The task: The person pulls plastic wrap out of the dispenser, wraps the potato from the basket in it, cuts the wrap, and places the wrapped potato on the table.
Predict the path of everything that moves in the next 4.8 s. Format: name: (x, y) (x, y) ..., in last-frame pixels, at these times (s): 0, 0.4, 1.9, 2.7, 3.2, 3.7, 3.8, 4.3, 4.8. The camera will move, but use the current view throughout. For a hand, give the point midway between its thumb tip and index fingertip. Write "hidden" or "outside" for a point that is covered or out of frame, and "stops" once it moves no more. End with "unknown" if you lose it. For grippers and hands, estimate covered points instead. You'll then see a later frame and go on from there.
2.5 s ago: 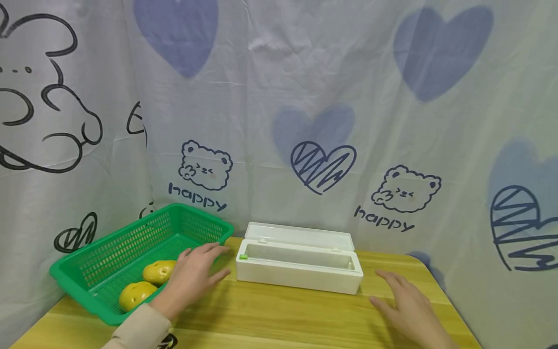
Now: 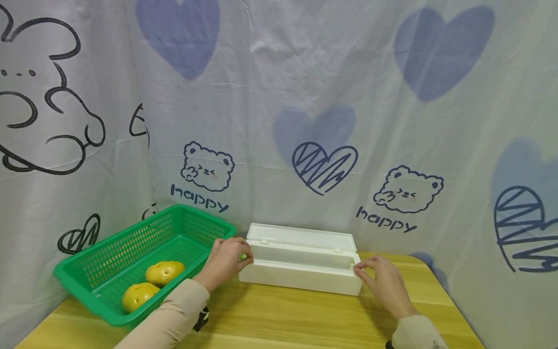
clear plastic wrap: (302, 260) (302, 259) (303, 254) (303, 252) (304, 249) (304, 248) (304, 248) (304, 244) (305, 241)
left hand: (253, 257) (251, 253) (253, 243) (253, 239) (253, 234) (253, 230) (253, 229) (253, 223) (254, 218)
right hand: (350, 265) (349, 263) (350, 252) (352, 250) (352, 246) (354, 241) (354, 240) (357, 233) (359, 229)

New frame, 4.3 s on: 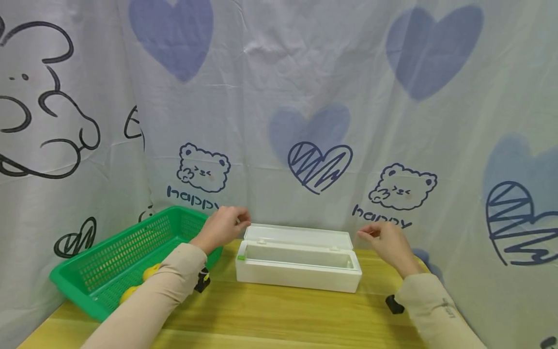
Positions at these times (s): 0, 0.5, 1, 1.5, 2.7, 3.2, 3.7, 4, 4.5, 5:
clear plastic wrap: (301, 242) (302, 240) (302, 237) (303, 234) (304, 224) (305, 222) (305, 217) (305, 216) (306, 215) (307, 212)
left hand: (250, 223) (251, 218) (251, 211) (251, 205) (254, 187) (254, 179) (254, 173) (254, 170) (254, 165) (255, 161)
right hand: (353, 231) (355, 226) (357, 220) (358, 213) (363, 197) (365, 189) (367, 184) (368, 181) (371, 175) (373, 172)

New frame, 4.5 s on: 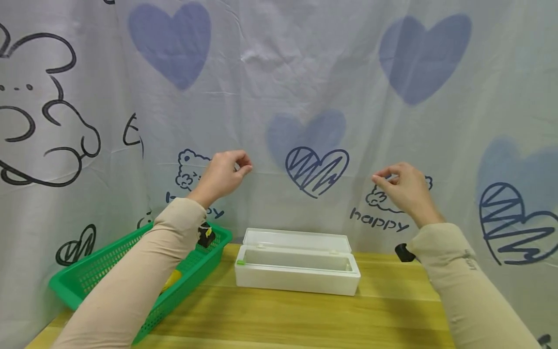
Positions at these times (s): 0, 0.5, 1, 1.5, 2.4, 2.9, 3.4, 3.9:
clear plastic wrap: (304, 218) (305, 215) (306, 213) (305, 213) (307, 232) (309, 261) (308, 303) (301, 327)
left hand: (252, 170) (253, 166) (255, 162) (252, 162) (238, 211) (230, 264) (231, 332) outside
right hand: (367, 178) (368, 175) (370, 172) (371, 171) (391, 215) (399, 263) (388, 324) outside

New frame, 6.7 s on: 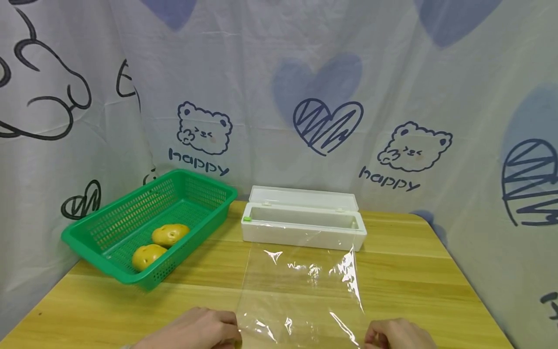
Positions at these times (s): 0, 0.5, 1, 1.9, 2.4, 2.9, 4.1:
left hand: (234, 341) (229, 320) (209, 242) (188, 214) (186, 223) (187, 229) (184, 225)

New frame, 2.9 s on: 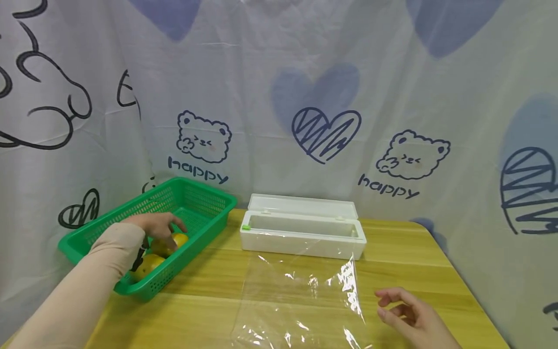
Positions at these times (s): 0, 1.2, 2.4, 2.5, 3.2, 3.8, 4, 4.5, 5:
yellow potato: (170, 243) (169, 241) (181, 223) (186, 223) (236, 235) (276, 261) (286, 276) (303, 298) (306, 306)
left hand: (185, 237) (182, 233) (192, 216) (196, 216) (243, 228) (281, 256) (291, 269) (307, 291) (311, 301)
right hand: (369, 294) (369, 295) (363, 287) (360, 284) (357, 278) (359, 281) stops

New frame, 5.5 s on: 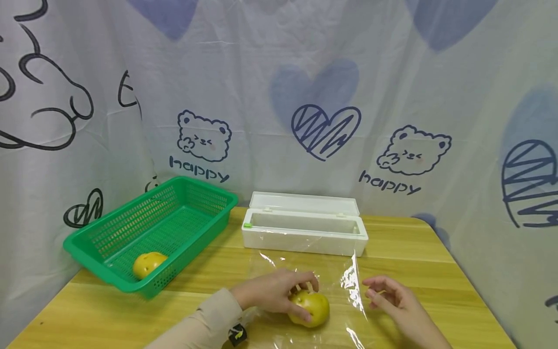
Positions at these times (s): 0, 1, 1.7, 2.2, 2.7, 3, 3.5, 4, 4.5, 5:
left hand: (311, 300) (287, 295) (238, 337) (236, 338) (232, 336) (237, 335) (232, 333) (234, 327) (237, 309) (240, 292)
right hand: (359, 281) (355, 286) (360, 342) (364, 348) (366, 348) (366, 347) (367, 347) (369, 345) (366, 330) (364, 312)

